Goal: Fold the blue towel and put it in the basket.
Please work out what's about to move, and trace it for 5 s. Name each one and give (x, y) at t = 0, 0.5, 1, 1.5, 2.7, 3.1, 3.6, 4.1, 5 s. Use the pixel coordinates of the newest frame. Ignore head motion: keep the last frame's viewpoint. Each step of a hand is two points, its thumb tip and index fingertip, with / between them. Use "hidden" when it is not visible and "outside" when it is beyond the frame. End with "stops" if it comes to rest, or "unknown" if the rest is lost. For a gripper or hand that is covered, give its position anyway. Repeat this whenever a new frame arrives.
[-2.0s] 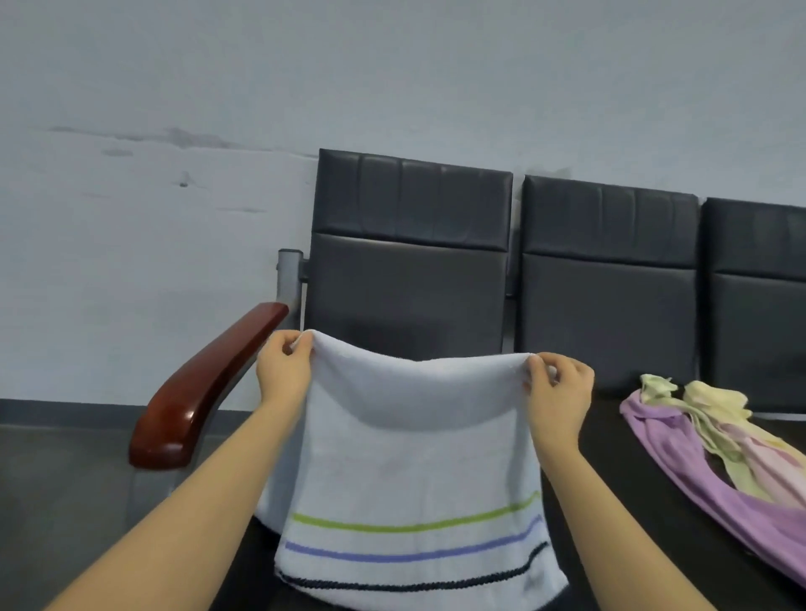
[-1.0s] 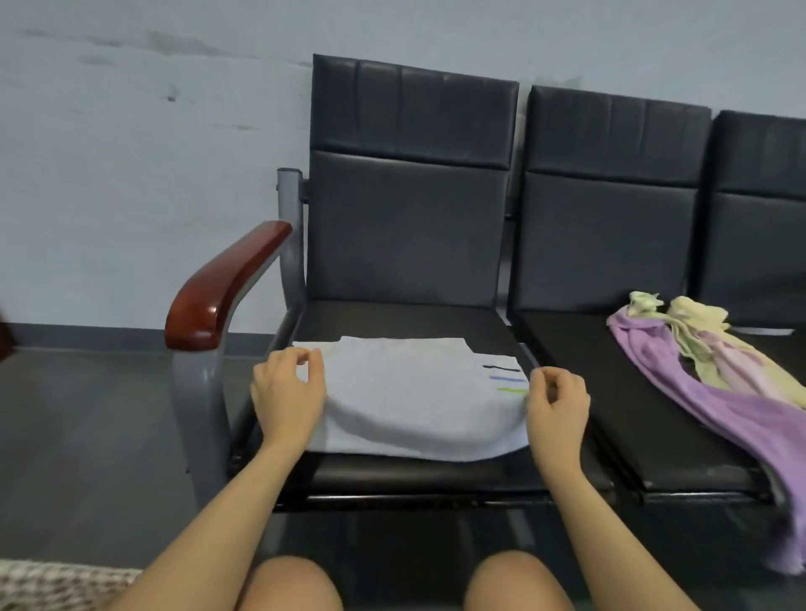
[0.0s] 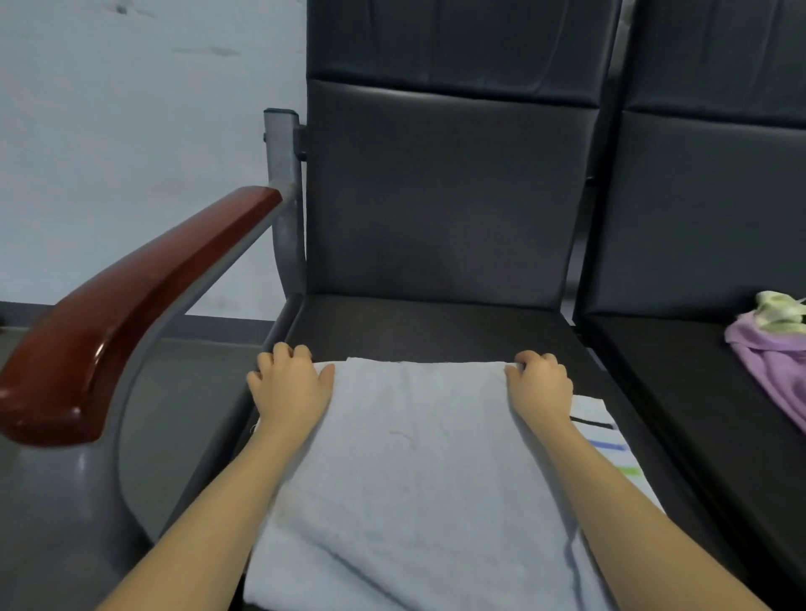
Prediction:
light blue striped towel: (422, 472) (424, 475) (462, 480) (469, 488) (465, 502) (496, 586) outside outside (479, 536)
left hand: (326, 360)/(304, 355) (300, 367)/(300, 372) (362, 333)/(368, 322) (363, 351)/(366, 354) (361, 345)/(364, 348) (309, 279)/(325, 275) (167, 122)/(208, 109) (163, 123)/(204, 119) (291, 313)/(303, 303)
right hand: (515, 363)/(521, 357) (528, 356)/(516, 346) (632, 371)/(627, 358) (607, 402)/(601, 404) (611, 378)/(596, 373) (722, 323)/(711, 324) outside outside (719, 356)/(708, 358)

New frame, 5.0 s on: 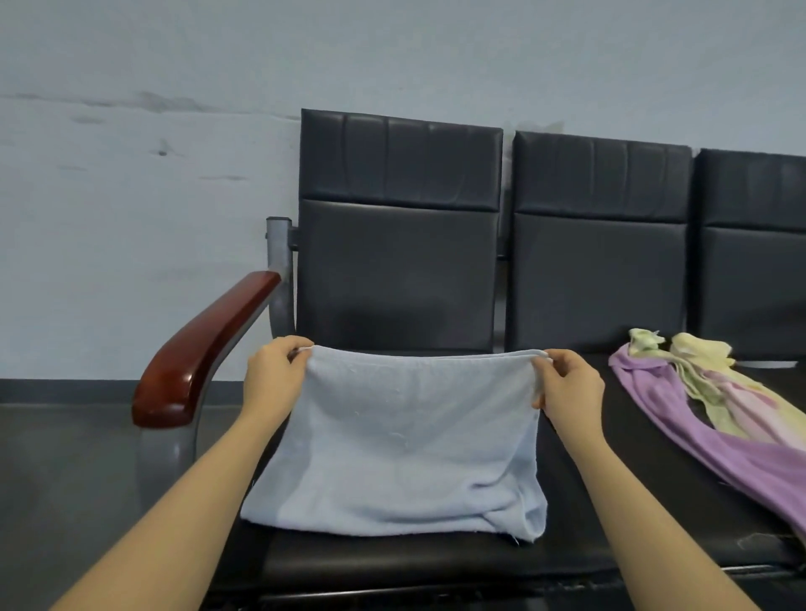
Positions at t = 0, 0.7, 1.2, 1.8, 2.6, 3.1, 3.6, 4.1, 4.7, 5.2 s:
light blue striped towel: (409, 443) (429, 266) (431, 412) (429, 435) (416, 418) (410, 468) (410, 468) (399, 484) (364, 485) (435, 485)
left hand: (301, 348)/(308, 343) (314, 213)/(321, 209) (305, 362)/(312, 355) (332, 380)/(336, 375) (385, 383)/(383, 372) (393, 436)/(383, 412) (339, 450)/(323, 428) (313, 453)/(313, 430) (342, 404)/(346, 393) (438, 400)/(442, 396)
right hand: (541, 355)/(537, 357) (554, 219)/(549, 217) (553, 360)/(547, 354) (530, 394)/(526, 396) (476, 386)/(480, 372) (436, 438)/(437, 415) (415, 450)/(410, 436) (395, 465)/(394, 435) (373, 452)/(370, 445) (481, 458)/(471, 448)

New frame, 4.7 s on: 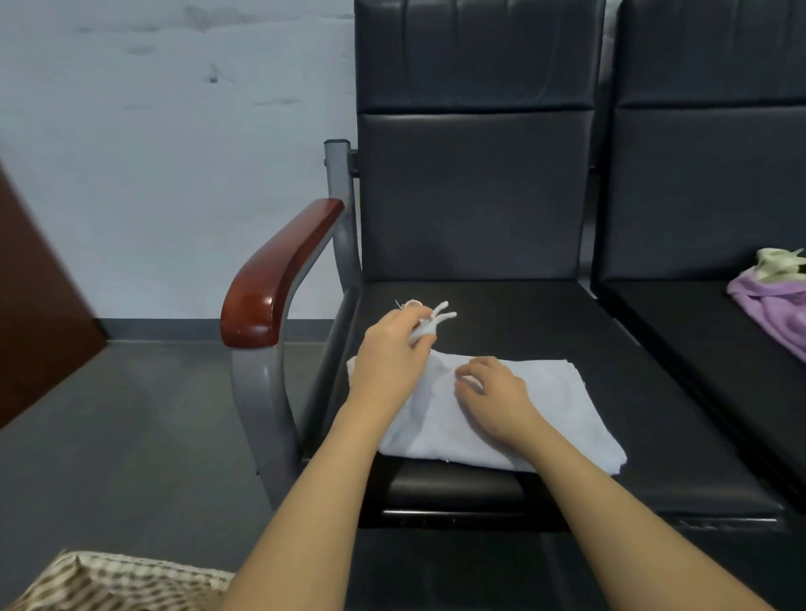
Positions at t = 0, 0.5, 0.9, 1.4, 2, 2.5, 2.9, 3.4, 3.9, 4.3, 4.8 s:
light blue striped towel: (460, 409) (535, 414) (539, 412) (519, 410) (521, 398) (519, 392) (532, 393) (532, 394) (532, 390) (538, 389) (541, 393)
left hand: (429, 326)/(432, 315) (538, 322)/(542, 318) (531, 335)/(515, 325) (496, 376)/(503, 372) (496, 370)/(502, 354) (508, 411)/(500, 397) (515, 407)/(509, 403) (500, 440)/(494, 433) (522, 452)/(509, 440) (500, 441)/(499, 422) (493, 401)/(494, 393)
right hand: (460, 379)/(454, 373) (585, 388)/(570, 378) (604, 375)/(593, 371) (567, 365)/(568, 343) (548, 362)/(550, 351) (526, 366)/(514, 343) (582, 385)/(575, 372) (564, 448)/(559, 433) (566, 434)/(554, 435) (572, 433)/(566, 427) (607, 442)/(601, 432)

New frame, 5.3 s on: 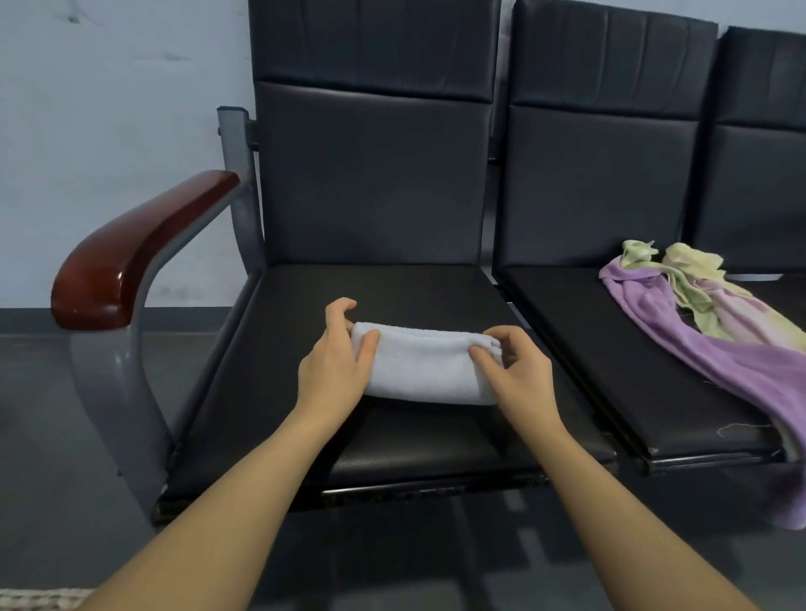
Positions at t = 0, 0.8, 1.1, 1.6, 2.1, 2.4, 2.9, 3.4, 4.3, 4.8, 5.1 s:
light blue striped towel: (426, 365) (422, 361) (415, 377) (413, 387) (410, 390) (396, 387) (210, 377) outside outside outside outside
left hand: (372, 327)/(350, 297) (375, 333)/(375, 317) (362, 346)/(359, 324) (359, 347)/(353, 343) (366, 361)/(373, 353) (349, 351)/(355, 338) (93, 332)/(105, 309) outside outside outside outside
right hand: (476, 347)/(481, 339) (473, 342)/(463, 340) (467, 353)/(456, 352) (459, 360)/(454, 350) (449, 373)/(444, 351) (437, 365)/(431, 353) (272, 339)/(257, 332) outside outside outside outside

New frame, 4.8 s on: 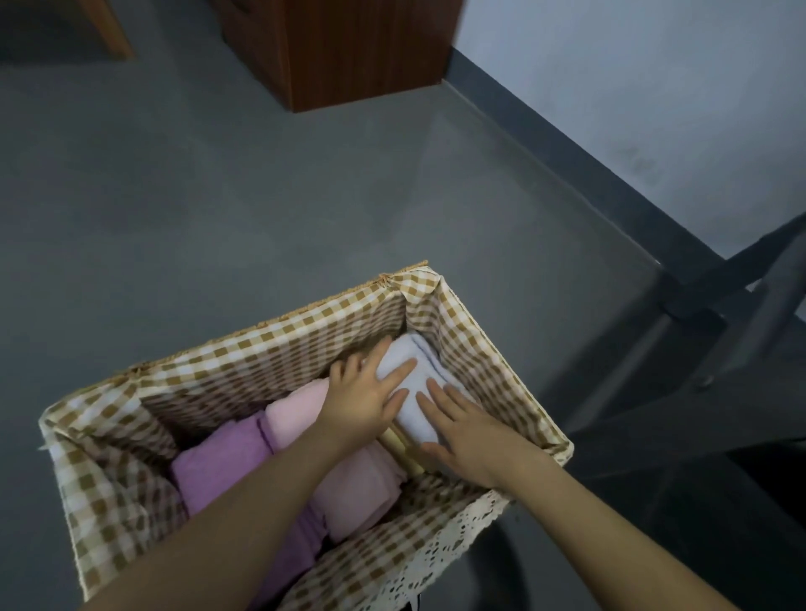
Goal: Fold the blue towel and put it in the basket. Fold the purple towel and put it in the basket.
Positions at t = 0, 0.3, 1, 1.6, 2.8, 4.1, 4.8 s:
left hand: (402, 391)/(407, 371) (387, 375)/(395, 352) (397, 389)/(399, 378) (414, 388)/(422, 364) unknown
right hand: (417, 444)/(418, 385) (419, 450)/(424, 379) (433, 433)/(426, 379) (422, 440)/(432, 391) unknown

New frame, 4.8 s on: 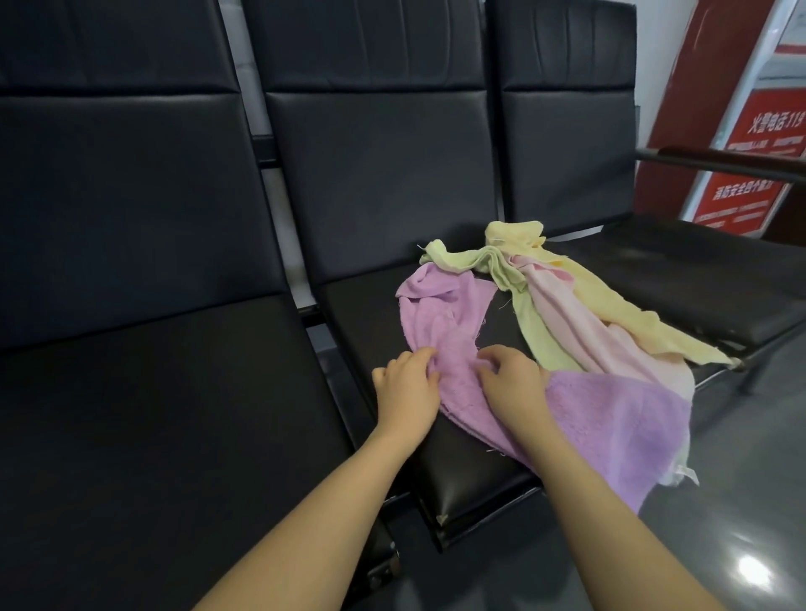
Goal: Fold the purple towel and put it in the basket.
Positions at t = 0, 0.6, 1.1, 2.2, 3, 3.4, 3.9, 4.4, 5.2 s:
purple towel: (548, 397) (345, 515) outside outside outside outside outside outside outside
left hand: (434, 364)/(433, 344) (236, 315)/(237, 284) outside (46, 562)/(56, 551) (37, 376)/(60, 381) (9, 453)/(43, 424) outside outside outside
right hand: (484, 363)/(474, 353) (362, 315)/(347, 305) outside (156, 456)/(129, 460) (161, 401)/(122, 403) (55, 470)/(65, 459) (73, 460)/(28, 472) (111, 474)/(81, 475) (76, 499)/(53, 502)

